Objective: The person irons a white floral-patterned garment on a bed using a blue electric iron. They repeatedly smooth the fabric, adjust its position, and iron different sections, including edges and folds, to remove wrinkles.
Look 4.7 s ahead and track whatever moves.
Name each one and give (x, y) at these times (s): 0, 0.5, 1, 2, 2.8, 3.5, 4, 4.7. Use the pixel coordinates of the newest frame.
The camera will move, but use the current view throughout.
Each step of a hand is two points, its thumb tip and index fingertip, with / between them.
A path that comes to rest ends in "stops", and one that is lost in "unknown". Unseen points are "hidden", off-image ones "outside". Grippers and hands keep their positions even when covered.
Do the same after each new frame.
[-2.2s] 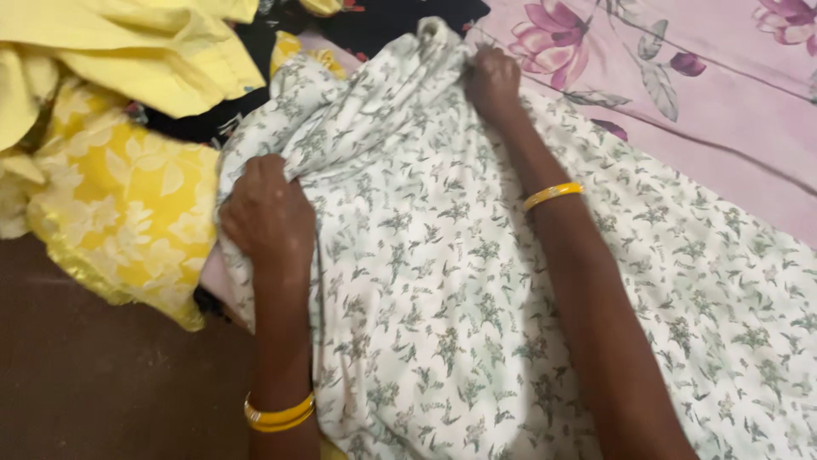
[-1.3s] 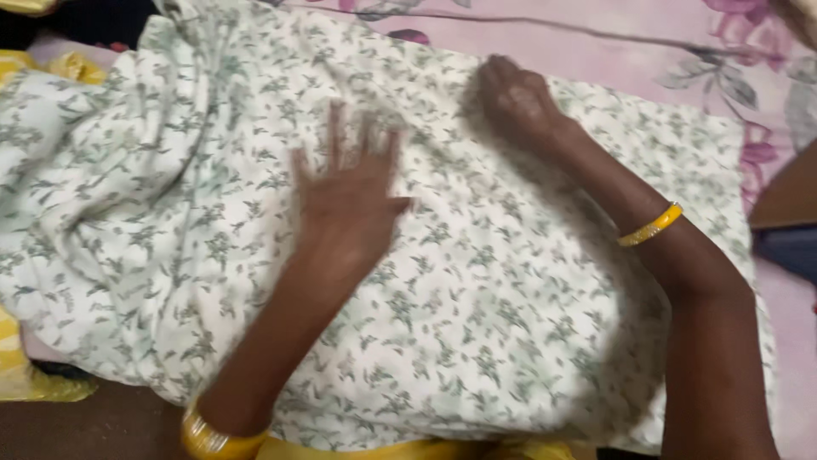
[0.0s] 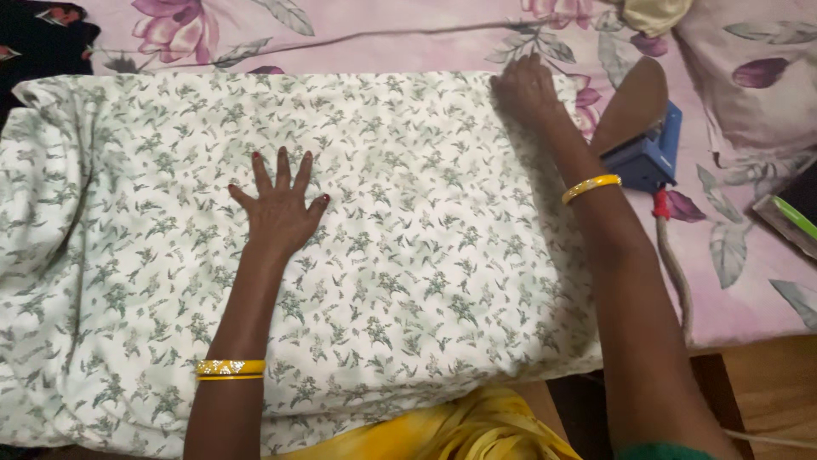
white floral-patterned garment: (268, 249) (261, 245) (271, 266) stops
blue electric iron: (641, 134) (641, 134) (641, 134) (623, 139) (552, 191) (563, 155) (564, 206) (539, 172)
left hand: (327, 197)/(307, 156) (463, 214)/(451, 159) (472, 226)/(462, 179) (470, 226)/(443, 185) (471, 222)/(441, 182) (477, 231)/(452, 186) stops
right hand: (504, 89)/(505, 76) (547, 80)/(551, 73) (478, 111)/(479, 91) (649, 137)/(653, 143) (541, 162)/(552, 135) (553, 129)/(589, 95) (551, 182)/(578, 154) (530, 154)/(551, 131)

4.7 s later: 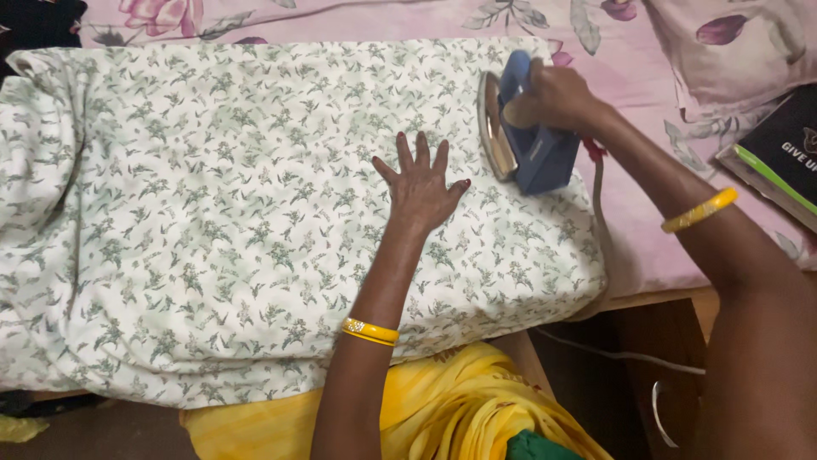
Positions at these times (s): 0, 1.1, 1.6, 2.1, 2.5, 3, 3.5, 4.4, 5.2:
blue electric iron: (526, 125) (488, 112) (489, 147) (451, 100) (448, 143) (417, 112) (386, 108) (342, 105) (307, 100)
left hand: (468, 183)/(442, 143) (463, 179)/(427, 137) (399, 193)/(359, 157) (365, 193)/(330, 162) (367, 194)/(330, 163) (366, 195)/(328, 164) (365, 195)/(324, 165) (347, 193)/(305, 165) (277, 168)/(229, 138)
right hand: (517, 109)/(537, 87) (479, 96)/(497, 71) (472, 128)/(490, 102) (439, 82)/(457, 57) (432, 123)/(446, 95) (411, 98)/(415, 83) (380, 87)/(392, 57) (326, 76)/(339, 42) (295, 77)/(302, 48)

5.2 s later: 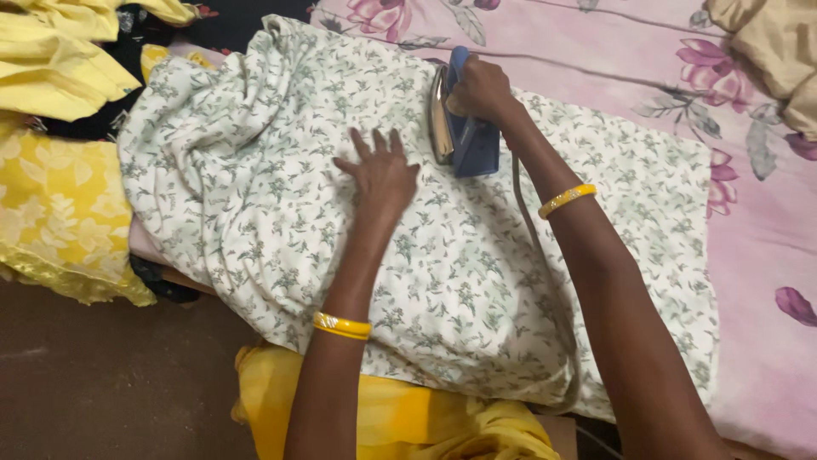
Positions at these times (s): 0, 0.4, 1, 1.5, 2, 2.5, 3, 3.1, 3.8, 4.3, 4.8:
blue electric iron: (465, 118) (461, 145) (429, 107) (405, 95) (399, 121) (368, 71) (366, 89) (358, 76) (346, 104) (364, 136) (333, 122)
left hand: (417, 167)/(388, 130) (354, 140)/(324, 115) (347, 134)/(316, 112) (307, 115)/(280, 97) (300, 108)/(265, 94) (302, 86)/(277, 64) (278, 68)/(254, 48) (275, 66)/(253, 46) (265, 59)/(245, 47) (262, 59)/(239, 45) (251, 53)/(244, 45)
right hand: (457, 96)/(472, 73) (450, 120)/(463, 99) (413, 85)/(425, 62) (395, 74)/(409, 52) (383, 100)/(391, 76) (353, 43)/(366, 30) (349, 65)/(359, 45) (340, 51)/(352, 32) (327, 81)/(334, 60) (345, 116)/(341, 96) (310, 100)/(307, 79)

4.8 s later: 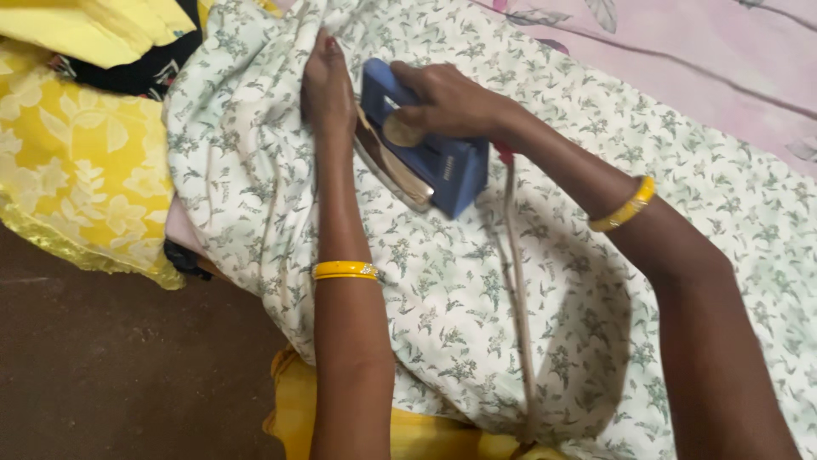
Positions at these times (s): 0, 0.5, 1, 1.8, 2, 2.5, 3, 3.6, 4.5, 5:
blue electric iron: (419, 141) (508, 204) (418, 127) (452, 110) (453, 91) (475, 113) (495, 112) (495, 95) (568, 129) (634, 211)
left hand: (331, 39)/(322, 27) (326, 39)/(313, 23) (333, 40)/(316, 23) (385, 115)/(371, 65) (396, 111)/(375, 69) (403, 114)/(383, 73) (405, 109)/(382, 65) (433, 134)/(416, 86) (534, 178)/(510, 135) (528, 198)/(506, 153)
right hand: (398, 113)/(397, 85) (500, 180)/(493, 126) (400, 100)/(409, 71) (442, 78)/(456, 47) (443, 64)/(459, 27) (470, 85)/(481, 53) (490, 92)/(504, 40) (494, 63)/(508, 30) (566, 105)/(587, 71) (629, 187)/(659, 142)

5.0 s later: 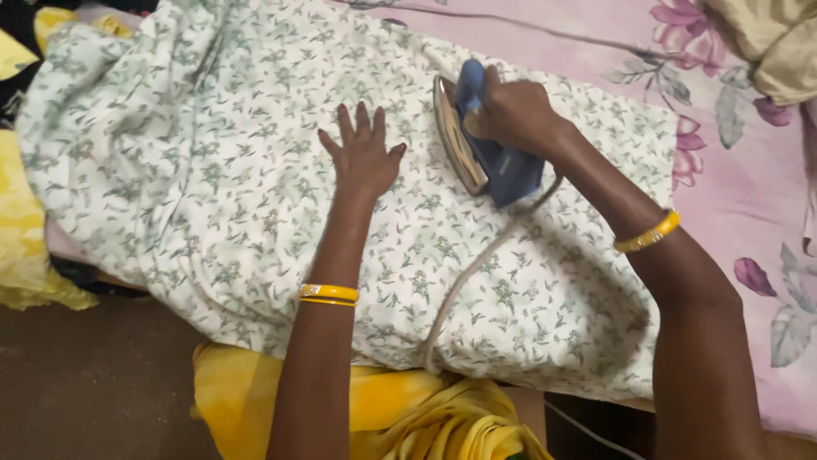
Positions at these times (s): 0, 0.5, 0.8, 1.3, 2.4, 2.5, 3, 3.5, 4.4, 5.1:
blue electric iron: (488, 138) (460, 90) (515, 143) (508, 93) (599, 148) (622, 172) (625, 121) (670, 189) (681, 172) (646, 193)
left hand: (402, 146)/(377, 108) (407, 146)/(387, 106) (406, 143)/(385, 105) (460, 159)/(446, 119) (462, 168)/(447, 127) unknown
right hand: (476, 117)/(493, 75) (456, 71)/(473, 20) (504, 128)/(521, 88) (504, 66)/(526, 32) (591, 131)/(622, 94) (615, 155)/(648, 120) (623, 100)/(659, 69) (667, 176)/(680, 152) (677, 155)/(708, 134) (638, 166)/(662, 141)

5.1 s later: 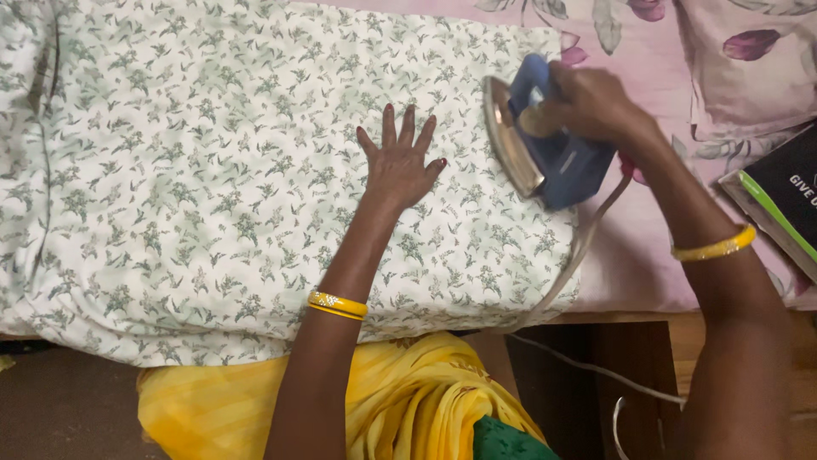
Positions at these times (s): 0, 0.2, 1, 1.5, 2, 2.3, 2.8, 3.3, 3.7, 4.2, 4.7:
white floral-patterned garment: (253, 176) (253, 176) (253, 176) (253, 176) (253, 176) (253, 176) (253, 176) (253, 176) (253, 176) (253, 176) (297, 196)
blue electric iron: (549, 135) (519, 129) (466, 131) (416, 117) (357, 117) (338, 103) (261, 146) (236, 170) (190, 168) (174, 190) (164, 186)
left hand: (445, 161)/(431, 117) (445, 162)/(430, 119) (344, 185)/(311, 151) (337, 185)/(301, 153) (324, 182)/(281, 147) (288, 179)/(237, 143) (130, 218)/(61, 205) (118, 213)/(37, 198) (85, 213)/(4, 202) (23, 206)/outside outside
right hand: (535, 111)/(553, 82) (507, 112)/(528, 80) (452, 111)/(458, 75) (400, 107)/(398, 70) (338, 104)/(341, 68) (317, 98)/(319, 51) (231, 138)/(220, 88) (215, 161)/(173, 110) (167, 152)/(131, 114) (151, 173)/(106, 142) (137, 169)/(95, 135)

